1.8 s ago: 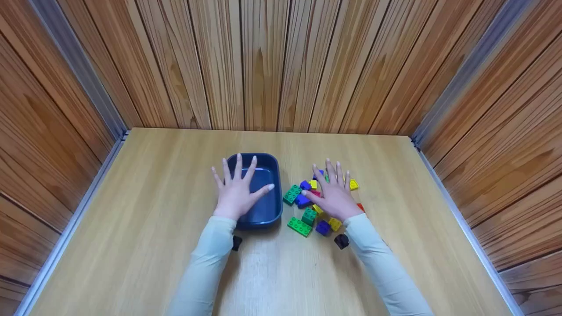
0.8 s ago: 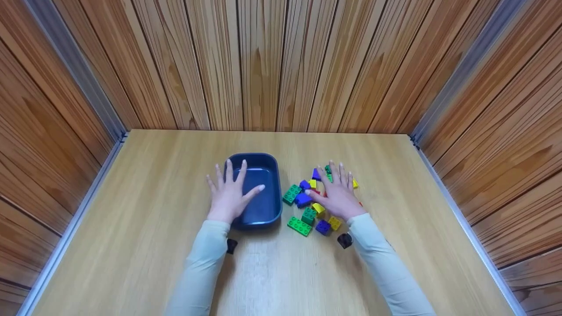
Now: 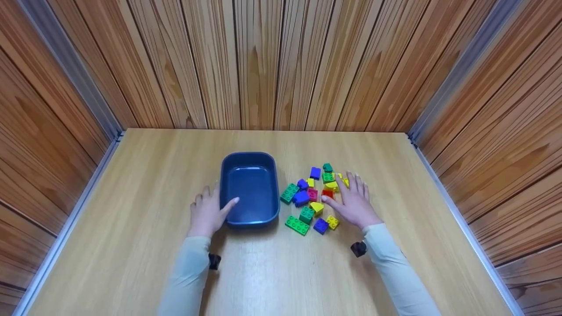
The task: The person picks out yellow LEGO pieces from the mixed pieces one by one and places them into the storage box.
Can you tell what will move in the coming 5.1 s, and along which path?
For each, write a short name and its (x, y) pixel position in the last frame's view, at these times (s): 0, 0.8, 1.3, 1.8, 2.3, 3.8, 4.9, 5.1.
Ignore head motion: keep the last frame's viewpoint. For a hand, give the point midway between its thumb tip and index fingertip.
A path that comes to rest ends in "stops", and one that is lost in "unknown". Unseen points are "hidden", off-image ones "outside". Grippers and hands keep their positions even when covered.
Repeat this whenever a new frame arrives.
yellow square LEGO brick: (332, 222) (332, 222) (332, 222) (332, 222) (332, 222) (332, 221) (337, 211) (334, 203)
left hand: (232, 190) (225, 202) (226, 205) stops
right hand: (334, 187) (341, 208) (343, 217) (338, 221) (333, 222) (331, 223) (336, 212) (332, 205)

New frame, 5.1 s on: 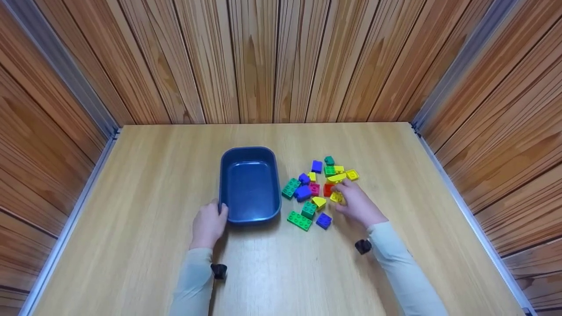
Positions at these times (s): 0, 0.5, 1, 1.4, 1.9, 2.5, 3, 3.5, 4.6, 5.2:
yellow square LEGO brick: (336, 197) (313, 184) (286, 176) (261, 180) (239, 185) (238, 194) (241, 199) (233, 199) stops
right hand: (335, 199) (312, 185) (287, 178) (260, 183) (240, 188) (239, 195) (240, 199) (242, 198) (264, 184) (296, 170)

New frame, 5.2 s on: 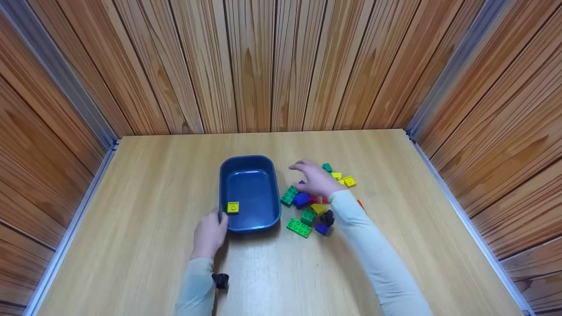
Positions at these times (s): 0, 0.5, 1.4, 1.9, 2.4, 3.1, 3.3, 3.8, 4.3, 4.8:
yellow square LEGO brick: (350, 181) (350, 181) (350, 181) (350, 181) (349, 180) (351, 184) (352, 184) (354, 183) (355, 178) (346, 168)
right hand: (295, 177) (321, 172) (352, 176) (353, 180) (350, 183) (350, 189) (351, 190) (353, 188) (353, 182) (344, 173)

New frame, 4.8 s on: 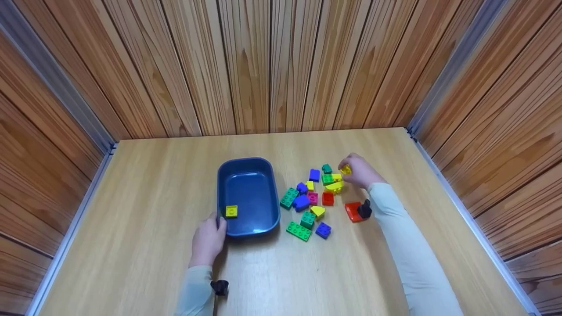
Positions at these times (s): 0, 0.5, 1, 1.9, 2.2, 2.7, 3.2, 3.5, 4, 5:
yellow square LEGO brick: (346, 169) (321, 163) (284, 167) (243, 187) (236, 197) (238, 202) (242, 204) stops
right hand: (344, 174) (319, 168) (284, 172) (243, 194) (237, 203) (239, 206) (242, 208) (243, 208) (248, 205) (297, 179)

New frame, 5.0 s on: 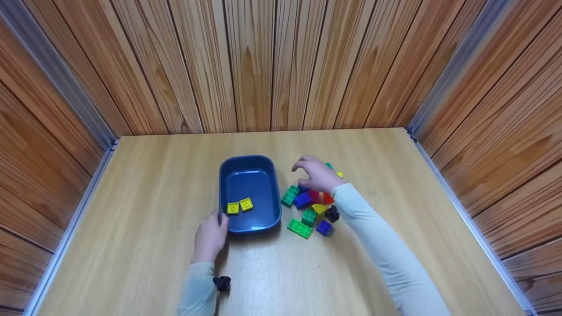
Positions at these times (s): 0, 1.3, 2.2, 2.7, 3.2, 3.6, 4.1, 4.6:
long yellow LEGO brick: (335, 185) (335, 185) (333, 186) (334, 187) (336, 185) (332, 179) (316, 174) (287, 174)
right hand: (299, 177) (339, 187) (335, 190) (335, 191) (339, 188) (334, 182) (318, 178) (289, 178)

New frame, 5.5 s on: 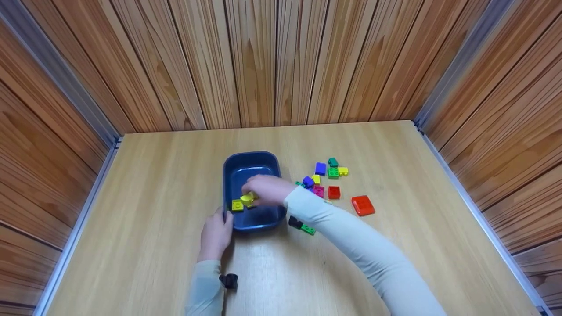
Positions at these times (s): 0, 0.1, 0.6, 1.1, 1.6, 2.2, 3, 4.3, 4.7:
long yellow LEGO brick: (249, 197) (246, 202) (246, 210) (248, 218) (252, 221) stops
right hand: (252, 202) (251, 206) (249, 213) (251, 216) (256, 209) (282, 183) (336, 170) (343, 176) (344, 178)

